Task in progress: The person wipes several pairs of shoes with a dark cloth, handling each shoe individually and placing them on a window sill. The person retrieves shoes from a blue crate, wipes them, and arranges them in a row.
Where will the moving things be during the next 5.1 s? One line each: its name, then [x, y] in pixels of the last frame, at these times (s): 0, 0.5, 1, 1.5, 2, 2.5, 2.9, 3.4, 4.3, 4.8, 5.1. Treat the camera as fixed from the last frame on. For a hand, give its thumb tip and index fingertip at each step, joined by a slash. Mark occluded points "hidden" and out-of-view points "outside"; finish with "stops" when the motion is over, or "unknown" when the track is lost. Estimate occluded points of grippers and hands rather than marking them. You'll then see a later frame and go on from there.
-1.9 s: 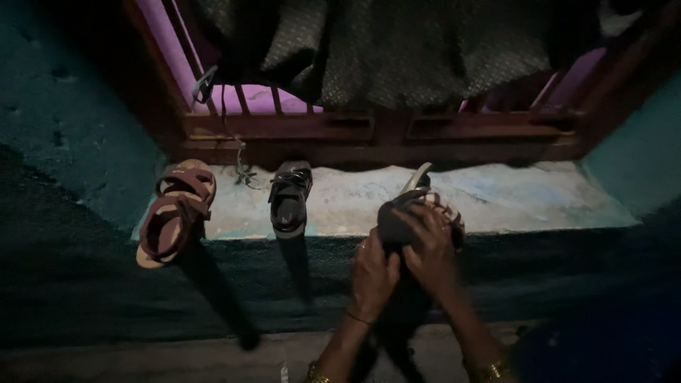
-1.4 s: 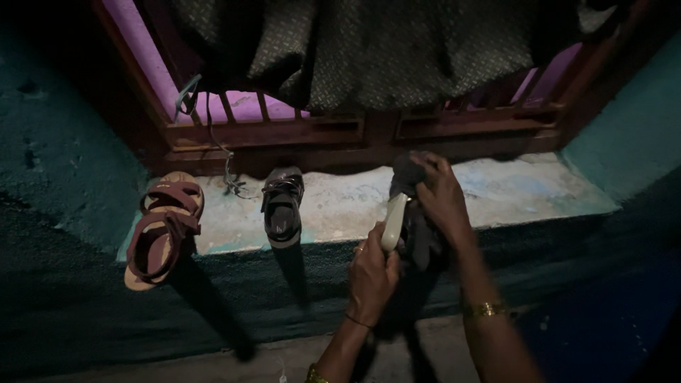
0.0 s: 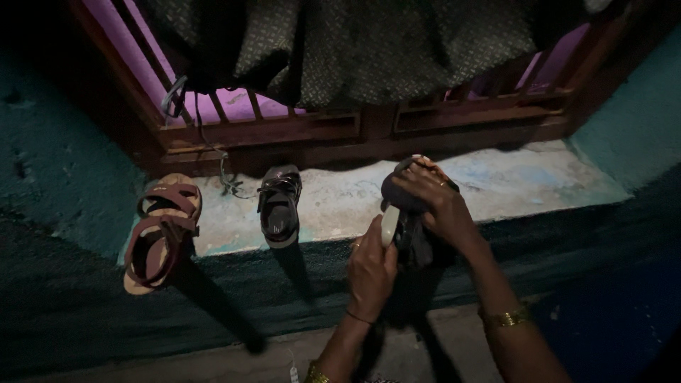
dark cloth: [410, 202] [420, 202] [410, 203] [421, 209] [416, 208] [423, 197] [413, 218] [411, 218] [391, 211] [391, 217] [388, 219]
black strapped sandal: [395, 221] [400, 210] [400, 222] [401, 204] [391, 192] [382, 194] [381, 195] [374, 196] [321, 192] [327, 197] [323, 200]
left hand: [391, 246]/[377, 215] [389, 245]/[377, 214] [393, 233]/[383, 205] [387, 233]/[382, 203] [371, 227]/[368, 201] [365, 216]/[367, 199] [364, 216]/[368, 198] [355, 206]/[360, 196] [308, 214]/[302, 191] [314, 213]/[312, 203] [315, 216]/[302, 203]
right hand: [416, 208]/[395, 178] [428, 186]/[412, 151] [415, 218]/[395, 189] [425, 170]/[416, 154] [414, 180]/[414, 149] [449, 168]/[441, 155] [389, 185]/[391, 165] [397, 191]/[401, 181] [384, 203]/[386, 191] [372, 212]/[380, 200] [371, 211]/[381, 199]

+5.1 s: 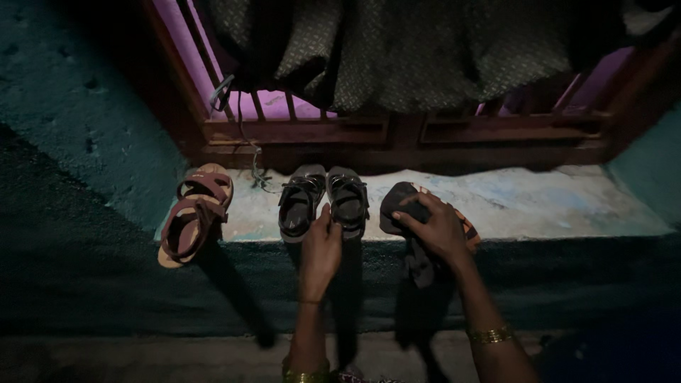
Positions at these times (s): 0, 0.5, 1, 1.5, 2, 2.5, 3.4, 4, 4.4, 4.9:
dark cloth: [411, 226] [410, 228] [410, 230] [406, 240] [408, 246] [406, 244] [458, 296] [558, 351] outside outside
black strapped sandal: [347, 202] [347, 203] [350, 204] [353, 206] [375, 205] [374, 204] [394, 205] stops
black strapped sandal: [301, 202] [301, 202] [305, 202] [314, 205] [338, 204] [338, 202] [357, 203] stops
left hand: [338, 217]/[326, 204] [334, 228]/[325, 208] [308, 234]/[262, 196] [330, 233]/[294, 201] [352, 239]/[317, 198] [350, 234]/[314, 195] [460, 293]/[445, 272] [551, 289]/[548, 299] outside outside
right hand: [394, 217]/[404, 205] [393, 221]/[407, 211] [396, 221]/[410, 207] [360, 251]/[375, 191] [380, 244]/[382, 215] [380, 244]/[380, 201] [482, 301]/[473, 285] [611, 322]/[597, 301] outside outside

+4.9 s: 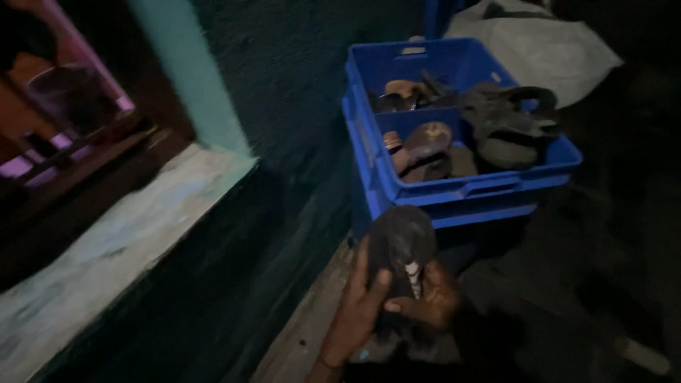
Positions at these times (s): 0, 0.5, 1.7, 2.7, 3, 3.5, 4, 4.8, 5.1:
dark cloth: [404, 261] [481, 244] [467, 229] [405, 212] [350, 235] [275, 274] [288, 279] outside outside
pink toe-loop sandal: [396, 152] [396, 152] [406, 153] [401, 117] [326, 176] [230, 265] [209, 327] outside outside
left hand: [385, 262]/[375, 228] [465, 249]/[454, 222] [448, 243]/[455, 203] [406, 221]/[400, 199] [351, 244]/[344, 217] [284, 273]/[263, 249] [215, 339]/[180, 322] outside outside
right hand: [396, 301]/[396, 252] [479, 242]/[499, 218] [408, 143]/[401, 138] [428, 118]/[417, 111] [358, 193]/[348, 170] [277, 297]/[268, 229] [281, 240]/[270, 224] outside outside

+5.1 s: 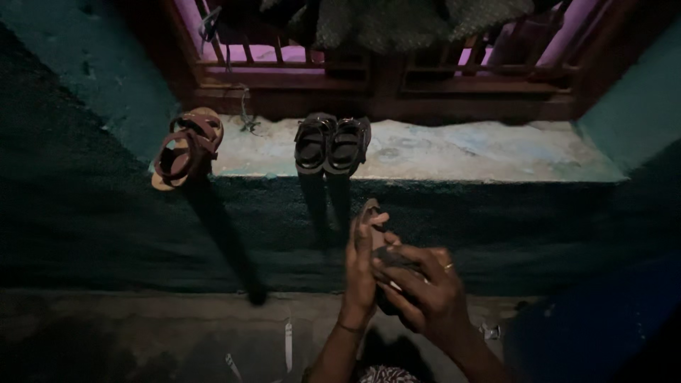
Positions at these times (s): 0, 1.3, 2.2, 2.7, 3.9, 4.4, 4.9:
dark cloth: [396, 273] [423, 245] [417, 219] [388, 244] [353, 207] [376, 217] [353, 202]
pink toe-loop sandal: [378, 245] [382, 219] [364, 197] [347, 196] [332, 180] [337, 190] [346, 221]
left hand: [359, 223]/[384, 212] [342, 190]/[373, 174] [331, 167]/[368, 154] [312, 172]/[351, 161] [300, 170]/[306, 138] [303, 169]/[335, 153] [321, 181]/[355, 185]
right hand: [383, 288]/[382, 266] [411, 209]/[401, 197] [403, 212]/[394, 197] [386, 238]/[384, 220] [342, 219]/[337, 190] [362, 188]/[357, 166] [346, 204]/[330, 191]

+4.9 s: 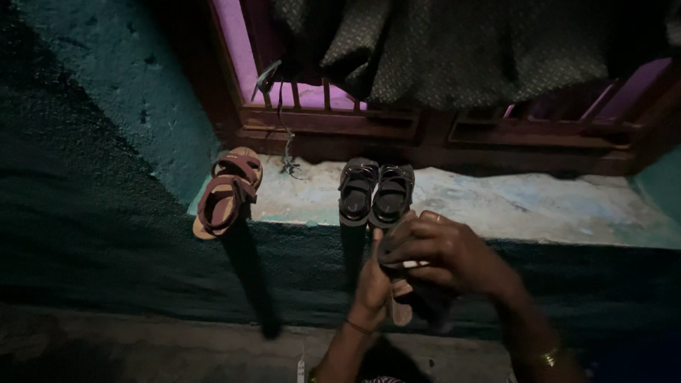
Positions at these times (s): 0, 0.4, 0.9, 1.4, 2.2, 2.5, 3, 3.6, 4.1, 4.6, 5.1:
dark cloth: [417, 271] [424, 263] [425, 267] [445, 262] [417, 293] [440, 296] [441, 290] [426, 280] [446, 276] [451, 293] [436, 302]
pink toe-loop sandal: [398, 279] [396, 272] [391, 272] [391, 268] [378, 266] [387, 279] [400, 273] [407, 259] [413, 259] [412, 270] [402, 254]
left hand: [372, 235]/[407, 238] [369, 228]/[398, 223] [365, 230]/[393, 229] [359, 225]/[404, 231] [375, 246]/[391, 240] [386, 243]/[403, 253] [411, 268]/[416, 234] [399, 266]/[411, 227] [394, 271]/[409, 232] [408, 271]/[418, 240] [399, 223]/[409, 224]
right hand: [408, 272]/[391, 258] [411, 262]/[397, 239] [412, 241]/[404, 219] [438, 237]/[431, 214] [408, 278]/[408, 258] [435, 257]/[429, 239] [442, 257]/[439, 237] [415, 289]/[413, 264] [441, 263]/[436, 240] [440, 249]/[435, 232] [432, 269]/[431, 257]

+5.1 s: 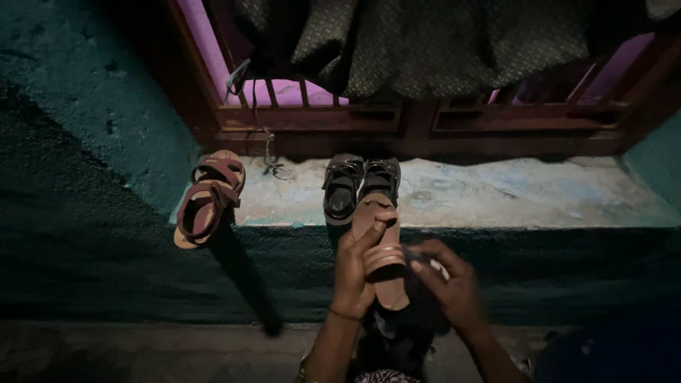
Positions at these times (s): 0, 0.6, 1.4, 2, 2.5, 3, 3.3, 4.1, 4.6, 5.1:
dark cloth: [420, 298] [454, 278] [441, 251] [441, 253] [448, 239] [446, 257] [435, 245] [430, 233] stops
pink toe-loop sandal: [382, 252] [419, 218] [417, 189] [416, 189] [414, 188] [411, 187] [413, 185] [411, 179] stops
left hand: [377, 222]/[389, 222] [402, 196]/[422, 198] [414, 223]/[399, 194] [414, 224]/[410, 213] [413, 225]/[412, 212] [411, 223]/[404, 211] [410, 220]/[401, 204] [407, 223]/[406, 209] stops
right hand: [416, 265]/[414, 253] [432, 276]/[445, 236] [426, 223]/[429, 199] [423, 230]/[422, 206] [429, 204]/[437, 184] [430, 231]/[424, 216] [416, 218]/[413, 203] [405, 194]/[407, 186] [414, 197]/[408, 194] [409, 192]/[407, 189]

